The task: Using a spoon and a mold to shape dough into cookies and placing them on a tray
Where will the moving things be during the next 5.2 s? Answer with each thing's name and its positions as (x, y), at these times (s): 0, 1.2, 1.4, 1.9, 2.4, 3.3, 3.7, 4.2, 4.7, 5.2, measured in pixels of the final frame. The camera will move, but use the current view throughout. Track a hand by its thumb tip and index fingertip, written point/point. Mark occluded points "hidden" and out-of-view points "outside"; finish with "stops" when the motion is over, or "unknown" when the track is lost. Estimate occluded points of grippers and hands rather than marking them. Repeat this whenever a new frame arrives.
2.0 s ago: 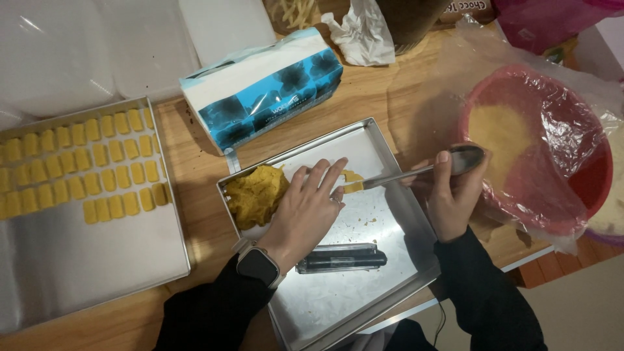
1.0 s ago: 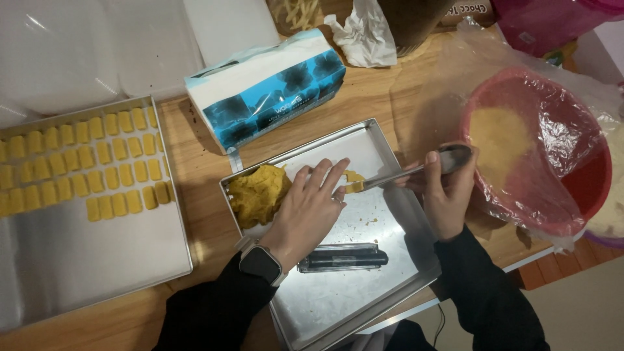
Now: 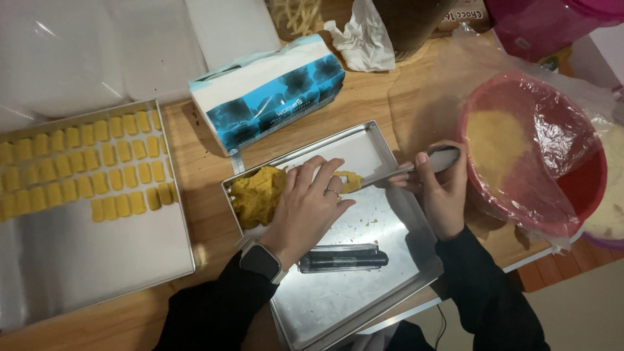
metal spoon: (404, 171) (381, 156) (383, 157) (396, 158) (396, 161) (403, 165) (404, 161) (400, 157) (394, 161) (393, 165)
small rectangular dough piece: (350, 186) (332, 180) (333, 181) (355, 184) (348, 189) (367, 214) (366, 198) (354, 176) (343, 175) (340, 183)
left hand: (352, 200)/(339, 182) (340, 184)/(336, 167) (344, 187)/(339, 165) (359, 203)/(355, 168) (355, 195)/(359, 176) (367, 229)/(376, 202) (364, 213)/(367, 172) (346, 186)/(344, 166) (349, 191)/(340, 156) (350, 191)/(347, 174)
right hand: (426, 153)/(436, 143) (399, 148)/(401, 132) (397, 148)/(398, 132) (415, 141)/(417, 130) (412, 142)/(420, 126) (408, 142)/(411, 130) (416, 138)/(420, 130) (422, 137)/(432, 126) (411, 145)/(423, 131) (408, 149)/(418, 134)

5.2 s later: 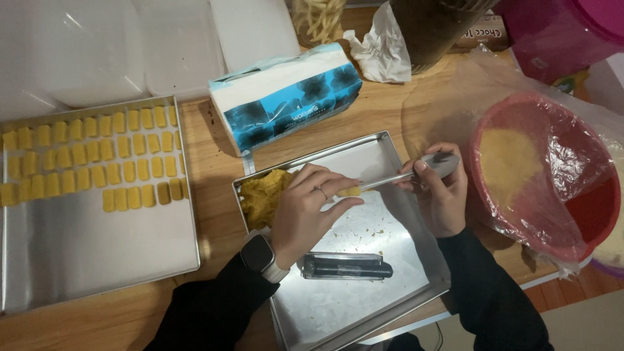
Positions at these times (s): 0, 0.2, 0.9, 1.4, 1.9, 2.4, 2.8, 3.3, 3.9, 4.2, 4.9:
small rectangular dough piece: (349, 191) (348, 189) (349, 187) (351, 187) (352, 186) (350, 187) (350, 188) (351, 186) (340, 178) (344, 182) (364, 205)
left hand: (359, 200)/(358, 183) (358, 196)/(356, 182) (355, 194)/(354, 179) (354, 194)/(353, 178) (355, 194)/(356, 176) (355, 192)/(356, 178) (357, 195)/(358, 179) (356, 193)/(358, 178) (345, 188)/(343, 168) (348, 195)/(344, 171) (372, 230)/(373, 185)
right hand: (420, 162)/(430, 148) (420, 161)/(431, 148) (419, 163)/(428, 149) (421, 161)/(431, 148) (422, 161)/(431, 148) (422, 161)/(431, 148) (421, 161)/(429, 147) (426, 160)/(435, 146) (431, 156)/(443, 144) (423, 159)/(433, 145) (424, 158)/(434, 145)

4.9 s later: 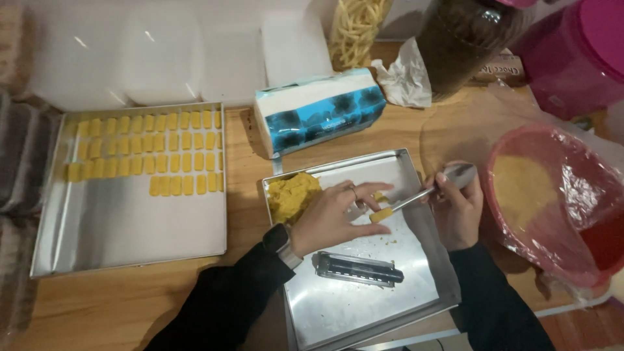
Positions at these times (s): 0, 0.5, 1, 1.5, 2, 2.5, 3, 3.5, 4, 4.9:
small rectangular dough piece: (381, 214) (383, 224) (383, 205) (373, 187) (371, 189) (361, 195) (362, 195) (316, 149) (236, 166) (137, 187)
left hand: (388, 231)/(391, 190) (387, 243)/(400, 213) (384, 232)/(385, 189) (369, 197)/(366, 178) (377, 205)/(365, 170) (375, 203)/(370, 185) (374, 202)/(372, 187) (325, 158)/(322, 144) (147, 168)/(135, 171) (130, 186)/(132, 184)
right hand: (440, 174)/(450, 164) (436, 175)/(442, 163) (449, 172)/(458, 160) (447, 171)/(460, 162) (441, 173)/(455, 164) (429, 181)/(441, 168) (430, 183)/(445, 172) (438, 179)/(452, 170) (434, 181)/(445, 171) (431, 181)/(440, 170)

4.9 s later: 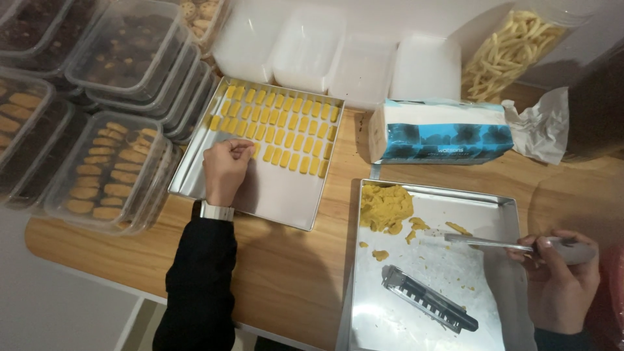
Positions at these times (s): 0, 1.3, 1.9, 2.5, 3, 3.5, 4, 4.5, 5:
metal spoon: (521, 248) (537, 236) (539, 235) (544, 236) outside (605, 282) (524, 251) (414, 218) (410, 215)
left hand: (252, 147)/(252, 146) (253, 152)/(254, 149) (255, 145)/(252, 145) (235, 122)/(235, 112) (229, 130)/(229, 120) (254, 148)/(254, 148) (263, 141)/(266, 133) (301, 164)/(307, 157) (367, 245)/(367, 216)
right hand: (540, 241)/(556, 232) (572, 240)/(584, 236) (578, 240)/(582, 233) (559, 247)/(566, 241) outside outside (533, 270)/(536, 239) (427, 250)/(417, 214) (424, 258)/(415, 210)

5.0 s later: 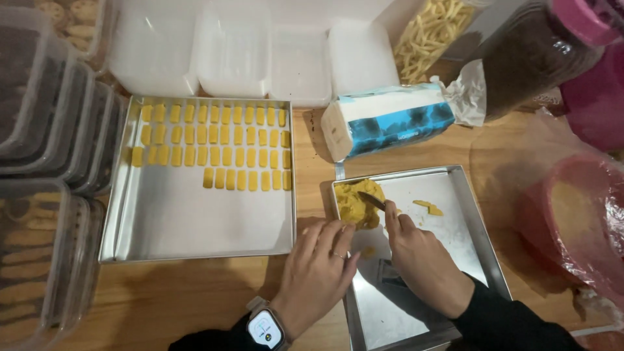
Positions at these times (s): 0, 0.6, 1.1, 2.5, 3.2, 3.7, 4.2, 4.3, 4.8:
metal spoon: (384, 207) (384, 211) (378, 212) (373, 213) (379, 209) (387, 205) (372, 201) (369, 201) (363, 198)
left hand: (361, 253)/(352, 223) (360, 255)/(344, 215) (357, 253)/(343, 215) (356, 256)/(342, 218) stops
right hand: (406, 243)/(388, 201) (403, 251)/(388, 208) (395, 245)/(386, 208) (387, 234)/(379, 205) (399, 235)/(382, 201) (406, 242)/(389, 199) (388, 238)/(373, 199) (377, 243)/(371, 198) (368, 224)/(362, 190)

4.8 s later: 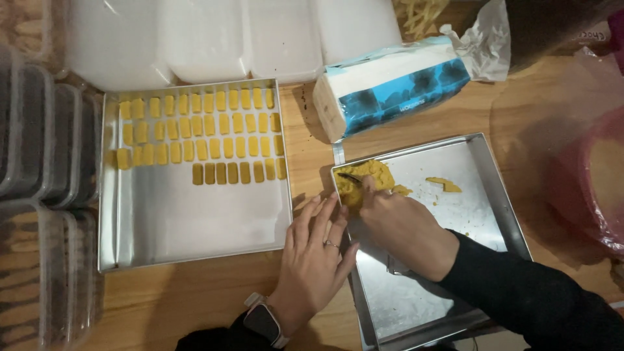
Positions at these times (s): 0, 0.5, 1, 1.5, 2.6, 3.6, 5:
metal spoon: (365, 184) (370, 189) (373, 193) (383, 197) (441, 228) (455, 311) (455, 311)
left hand: (358, 243)/(346, 210) (360, 243)/(346, 207) (360, 243)/(347, 207) (361, 243)/(348, 206) (358, 243)/(348, 208) (189, 307)/(189, 276) (205, 343)/(220, 295)
right hand: (375, 209)/(366, 173) (381, 213)/(368, 178) (396, 223)/(375, 183) (406, 228)/(388, 188) (433, 233)/(431, 219) outside outside

